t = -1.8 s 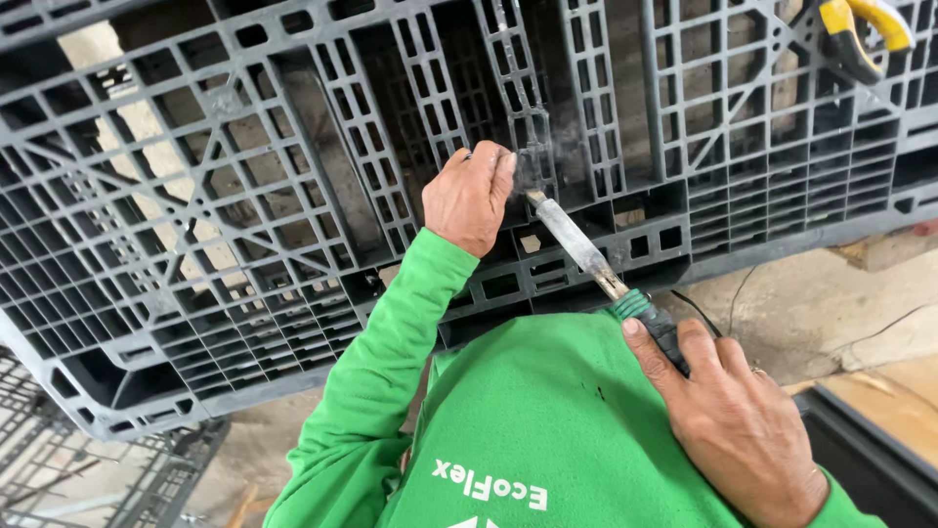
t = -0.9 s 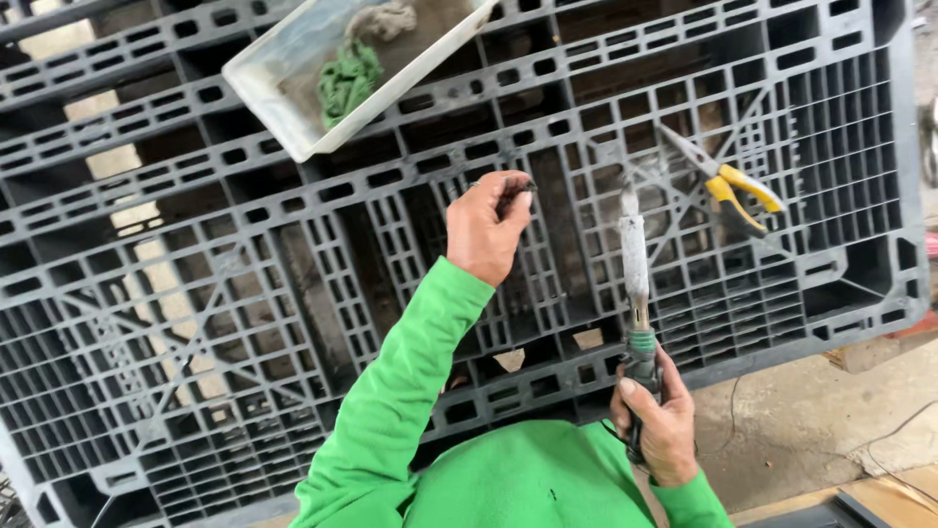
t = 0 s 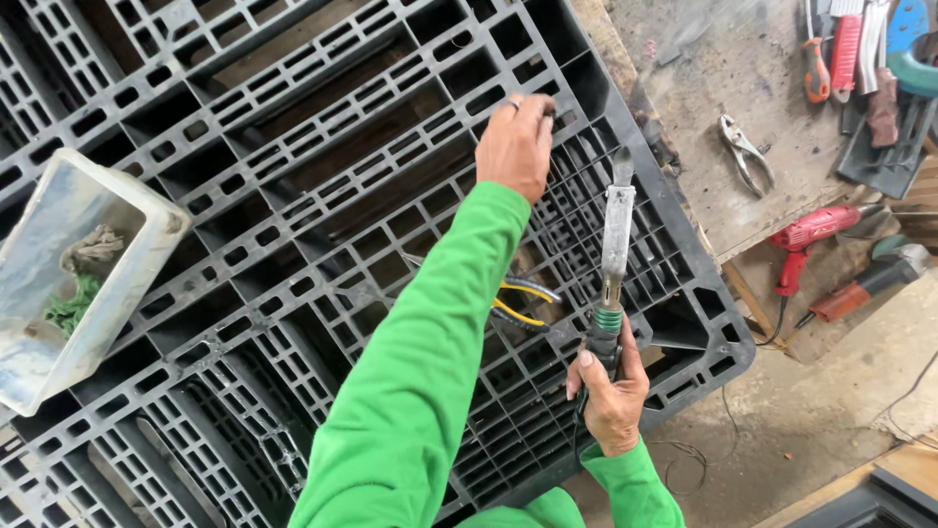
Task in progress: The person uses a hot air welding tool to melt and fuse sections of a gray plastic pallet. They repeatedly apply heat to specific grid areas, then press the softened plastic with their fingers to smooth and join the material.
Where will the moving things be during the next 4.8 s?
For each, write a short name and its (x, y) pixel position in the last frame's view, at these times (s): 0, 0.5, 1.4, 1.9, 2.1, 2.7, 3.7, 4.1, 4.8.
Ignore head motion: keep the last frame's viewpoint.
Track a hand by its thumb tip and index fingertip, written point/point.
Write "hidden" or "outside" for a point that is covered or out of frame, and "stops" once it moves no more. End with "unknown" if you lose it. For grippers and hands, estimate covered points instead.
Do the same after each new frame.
soldering-iron style plastic welder with green and black handle: (611, 290) (577, 288) (395, 313) (429, 337) (439, 336) (441, 353) (514, 437) (497, 417) (477, 391)
small crumpled gray rag: (92, 249) (92, 249) hidden hidden (279, 443) (307, 428) (261, 406) (320, 429) hidden
left hand: (551, 120)/(550, 107) (504, 184)/(496, 158) (267, 242)/(268, 213) unknown
right hand: (584, 355)/(613, 307) (564, 361)/(579, 306) (416, 417)/(418, 340) (446, 422)/(449, 347) (457, 416)/(460, 343) (460, 429)/(460, 358) (573, 500)/(554, 438) (553, 446)/(538, 417) (524, 394)/(520, 379)

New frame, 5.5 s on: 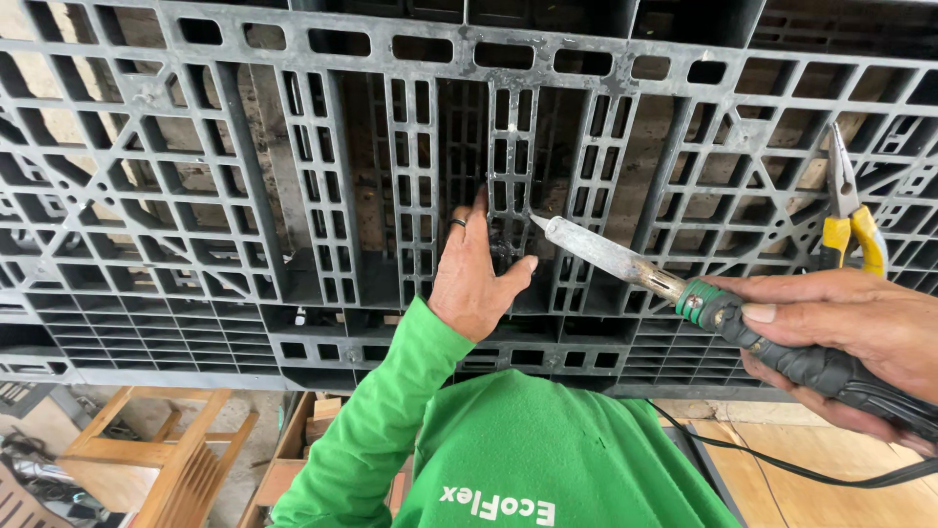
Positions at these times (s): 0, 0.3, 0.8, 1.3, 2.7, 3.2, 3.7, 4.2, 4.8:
soldering-iron style plastic welder with green and black handle: (663, 283) (667, 275) (674, 322) (643, 317) (622, 317) (600, 348) (605, 328) (609, 341) (610, 339)
left hand: (532, 264)/(481, 189) (537, 262)/(486, 192) (493, 218)/(515, 204) (461, 189)/(495, 183) (460, 175)/(484, 173) (489, 174)/(514, 167) (494, 206)/(495, 169) (482, 217)/(488, 187) (473, 209)/(474, 180)
right hand: (766, 315)/(709, 297) (761, 302)/(701, 286) (727, 403)/(705, 313) (699, 408)/(667, 325) (657, 405)/(648, 319) (623, 429)/(623, 352) (619, 409)/(628, 327) (627, 415)/(637, 338) (617, 409)/(635, 335)

